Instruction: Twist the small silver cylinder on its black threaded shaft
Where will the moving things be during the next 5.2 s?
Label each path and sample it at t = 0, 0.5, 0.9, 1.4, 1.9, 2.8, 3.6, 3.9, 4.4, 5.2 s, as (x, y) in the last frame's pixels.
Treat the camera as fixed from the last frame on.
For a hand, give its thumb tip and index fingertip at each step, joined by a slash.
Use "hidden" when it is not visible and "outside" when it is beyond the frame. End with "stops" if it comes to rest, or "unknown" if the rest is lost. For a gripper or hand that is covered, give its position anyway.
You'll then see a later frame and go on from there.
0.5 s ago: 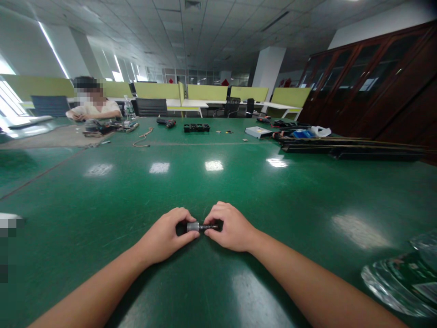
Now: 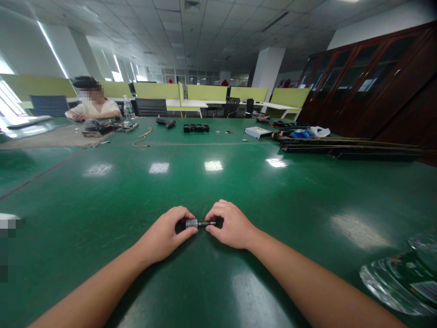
right hand: (208, 228)/(207, 225) (211, 222)/(209, 219) (214, 218)/(211, 216) (206, 233)/(200, 224) (202, 233)/(199, 227) (204, 236)/(202, 229) (205, 233)/(205, 230) (207, 230)/(207, 227) (213, 222)/(212, 221) (209, 229)/(201, 223)

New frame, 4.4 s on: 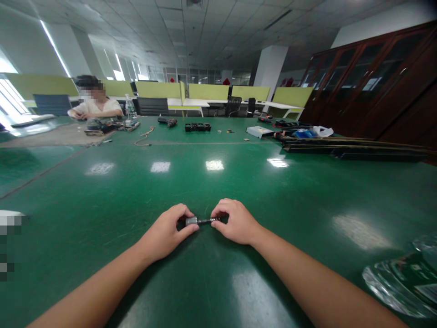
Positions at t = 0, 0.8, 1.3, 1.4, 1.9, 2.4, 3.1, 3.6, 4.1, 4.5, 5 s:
left hand: (197, 225)/(193, 222) (197, 230)/(193, 223) (197, 235)/(194, 226) (198, 235)/(194, 227) (199, 234)/(195, 227) (199, 232)/(195, 226) (198, 230)/(195, 225) (198, 230)/(194, 224) (197, 228)/(194, 222) (196, 226)/(194, 220) (195, 223)/(193, 218)
right hand: (215, 221)/(214, 220) (210, 228)/(203, 222) (205, 233)/(199, 228) (205, 234)/(199, 228) (204, 233)/(200, 229) (205, 231)/(202, 229) (206, 231)/(203, 227) (206, 230)/(205, 226) (208, 227)/(208, 224) (210, 225)/(209, 223) (212, 221)/(212, 219)

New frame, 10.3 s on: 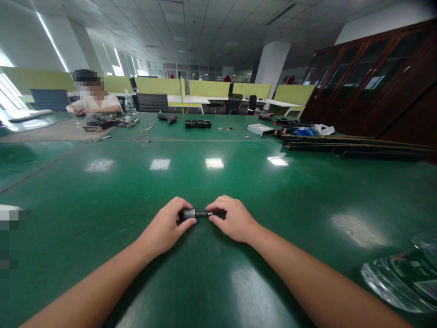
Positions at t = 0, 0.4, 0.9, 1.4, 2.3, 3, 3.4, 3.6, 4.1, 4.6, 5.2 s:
silver cylinder on black threaded shaft: (201, 214) (200, 221) (201, 225) (202, 225) (202, 224) (202, 224) (202, 223) (202, 222) (202, 220) (203, 218) (202, 222)
left hand: (195, 220)/(193, 213) (198, 230)/(196, 220) (199, 233)/(198, 224) (199, 233)/(198, 225) (199, 231)/(198, 224) (199, 231)/(198, 223) (199, 231)/(197, 223) (199, 231)/(196, 223) (198, 226)/(196, 220) (197, 225)/(195, 219) (199, 229)/(199, 223)
right hand: (211, 218)/(206, 213) (208, 226)/(202, 217) (206, 230)/(203, 226) (206, 231)/(203, 227) (205, 230)/(202, 226) (209, 229)/(206, 226) (208, 230)/(208, 226) (209, 229)/(209, 225) (213, 223)/(213, 220) (211, 221)/(210, 217) (207, 228)/(202, 225)

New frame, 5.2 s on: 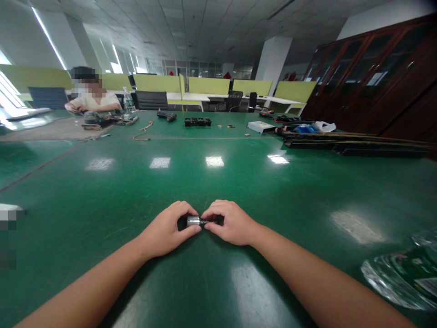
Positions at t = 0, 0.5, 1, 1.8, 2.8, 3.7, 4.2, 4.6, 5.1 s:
left hand: (198, 227)/(198, 221) (197, 228)/(196, 220) (198, 228)/(196, 221) (198, 228)/(196, 221) (197, 226)/(196, 218) (194, 220)/(193, 213) (194, 220)/(193, 214) (197, 223)/(196, 217) (197, 225)/(197, 219)
right hand: (206, 226)/(201, 223) (205, 229)/(200, 222) (204, 228)/(200, 223) (207, 228)/(205, 223) (209, 224)/(208, 221) (217, 212)/(215, 210) (213, 216)/(206, 211) (210, 219)/(201, 215) (205, 227)/(200, 220)

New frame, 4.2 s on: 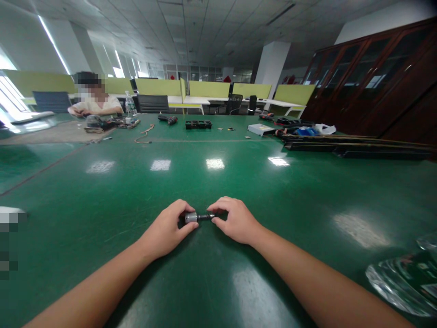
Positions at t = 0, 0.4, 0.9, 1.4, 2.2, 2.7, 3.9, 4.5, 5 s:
right hand: (214, 219)/(207, 214) (211, 223)/(203, 218) (207, 230)/(202, 224) (207, 229)/(204, 225) (208, 230)/(206, 225) (210, 229)/(208, 225) (214, 223)/(212, 221) (220, 215)/(217, 213) (213, 224)/(204, 217)

